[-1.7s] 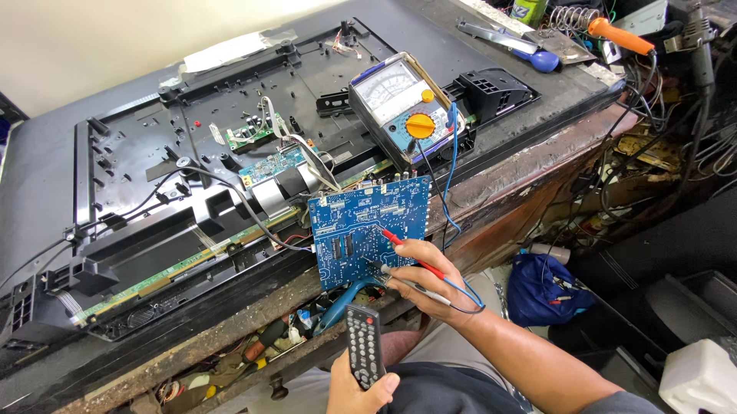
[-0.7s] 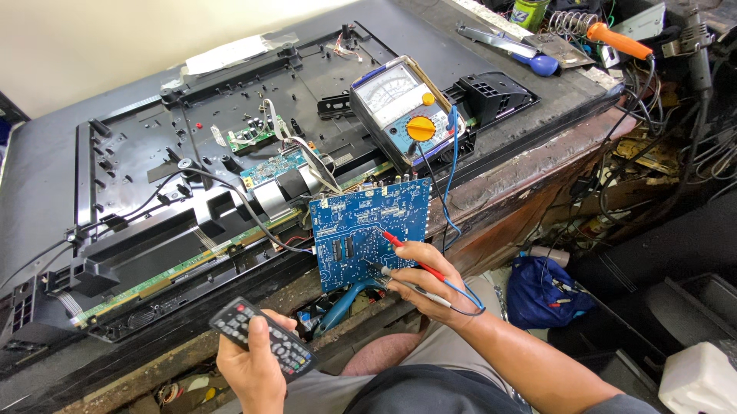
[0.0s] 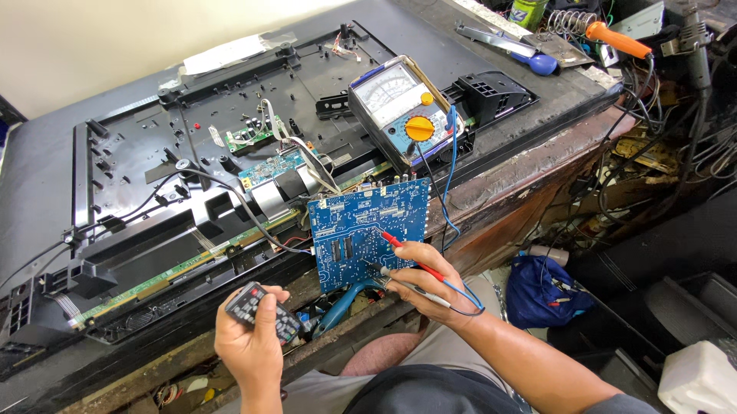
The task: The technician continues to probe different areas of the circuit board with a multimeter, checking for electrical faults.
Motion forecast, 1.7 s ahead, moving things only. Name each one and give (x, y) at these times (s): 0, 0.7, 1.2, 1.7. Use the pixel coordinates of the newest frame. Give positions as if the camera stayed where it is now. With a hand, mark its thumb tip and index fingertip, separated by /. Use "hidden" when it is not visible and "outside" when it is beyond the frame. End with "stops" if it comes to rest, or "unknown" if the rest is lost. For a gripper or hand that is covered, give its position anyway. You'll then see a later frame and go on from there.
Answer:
black remote control: (264, 315) (282, 311) (282, 312) (268, 312)
left hand: (270, 297)/(259, 291) (290, 285)/(293, 291) (291, 286)/(292, 291) (280, 295)/(246, 294)

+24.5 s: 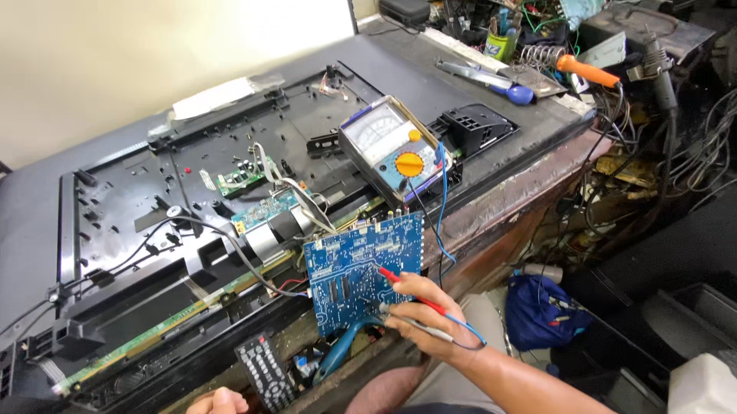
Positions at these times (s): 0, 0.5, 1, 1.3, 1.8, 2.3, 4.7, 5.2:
right hand: (394, 324)/(394, 309) (395, 327)/(395, 307) (395, 327)/(392, 314) (394, 327)/(392, 309) (397, 326)/(397, 291) (395, 326)/(392, 309) stops

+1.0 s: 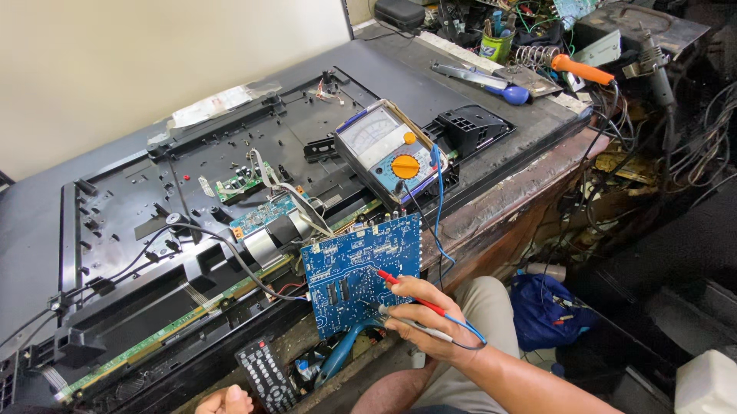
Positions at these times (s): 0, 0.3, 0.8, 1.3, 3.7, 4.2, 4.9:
right hand: (394, 329)/(391, 316) (393, 329)/(391, 311) (396, 328)/(396, 293) (395, 329)/(390, 311) stops

